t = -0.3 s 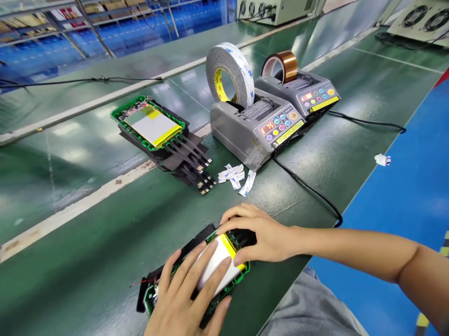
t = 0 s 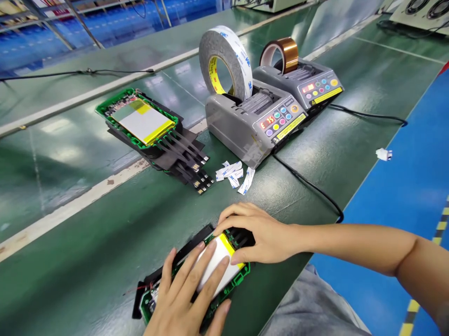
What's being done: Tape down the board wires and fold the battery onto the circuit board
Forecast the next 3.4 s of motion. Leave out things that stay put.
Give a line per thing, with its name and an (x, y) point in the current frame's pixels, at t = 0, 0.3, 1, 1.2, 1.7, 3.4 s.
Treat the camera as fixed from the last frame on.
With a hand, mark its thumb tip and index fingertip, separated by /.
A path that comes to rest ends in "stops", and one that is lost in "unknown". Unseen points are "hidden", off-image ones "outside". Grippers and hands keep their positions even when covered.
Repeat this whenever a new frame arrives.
green circuit board in black case: (195, 276) (196, 275) (195, 304) (195, 304) (196, 303) hidden
silver battery with yellow edge: (209, 268) (209, 267) (207, 287) (207, 287) (208, 287) hidden
left hand: (219, 291)/(231, 259) (216, 296)/(229, 263) (97, 334)/(103, 313) (102, 300)/(98, 275) (152, 298)/(156, 288) unknown
right hand: (230, 265)/(214, 233) (232, 261)/(215, 224) (166, 272)/(139, 289) (140, 295)/(146, 287) (173, 282)/(179, 273) (299, 150)/(297, 149)

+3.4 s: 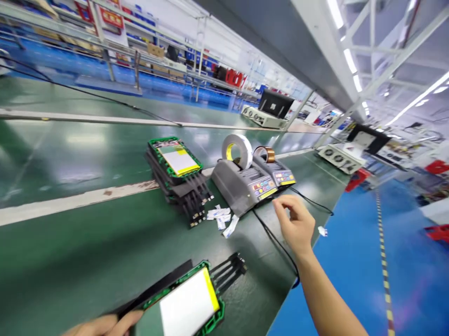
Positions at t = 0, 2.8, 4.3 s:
green circuit board in black case: hidden (173, 328) outside
silver battery with yellow edge: hidden (186, 314) (175, 335)
amber tape strip: hidden (241, 221) (148, 324)
right hand: (274, 207)/(273, 206) (246, 222)/(247, 223) (152, 325)/(153, 314)

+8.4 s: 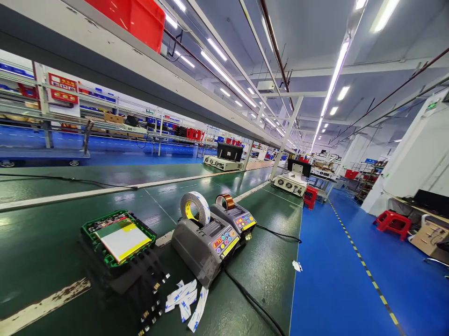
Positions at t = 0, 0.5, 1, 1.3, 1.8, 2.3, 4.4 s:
green circuit board in black case: hidden hidden outside outside outside outside (116, 237)
silver battery with yellow edge: hidden hidden outside outside outside outside (121, 238)

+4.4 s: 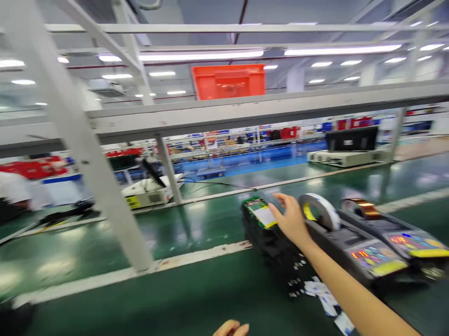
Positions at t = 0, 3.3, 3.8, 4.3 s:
green circuit board in black case: (261, 214) (270, 216) stops
green circuit board in black case with pink wires: hidden (97, 317) (94, 323) (195, 334)

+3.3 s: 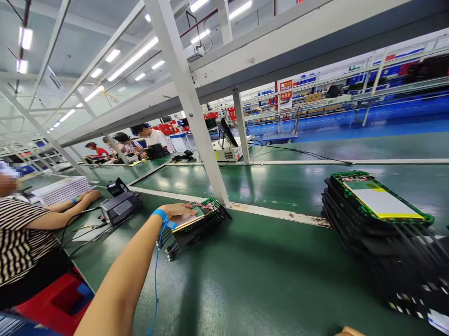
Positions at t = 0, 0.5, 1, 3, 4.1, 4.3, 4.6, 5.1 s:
green circuit board in black case with pink wires: (198, 217) (197, 219) (259, 261) outside outside outside outside outside
silver battery with yellow edge: (187, 220) (187, 227) (259, 279) (296, 297) stops
left hand: (198, 212)/(197, 216) (200, 214)/(198, 218) (258, 247)/(260, 266) unknown

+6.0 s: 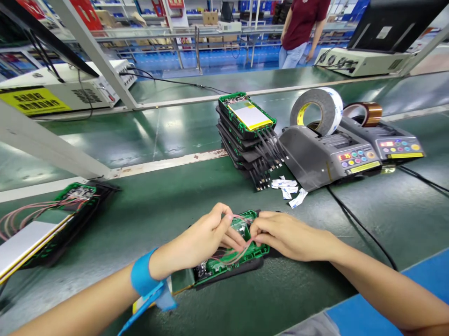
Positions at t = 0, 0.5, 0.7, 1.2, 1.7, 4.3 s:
green circuit board in black case with pink wires: (228, 250) (226, 241) (228, 241) (226, 244) (225, 242) hidden
left hand: (235, 213)/(231, 224) (204, 268)/(220, 259) (193, 273)/(225, 264) (198, 266)/(216, 273) (226, 281)/(230, 268) unknown
right hand: (256, 239)/(256, 242) (260, 242)/(256, 243) (265, 243)/(254, 246) (269, 260)/(262, 250) (266, 260)/(264, 245) (362, 173)/(350, 177)

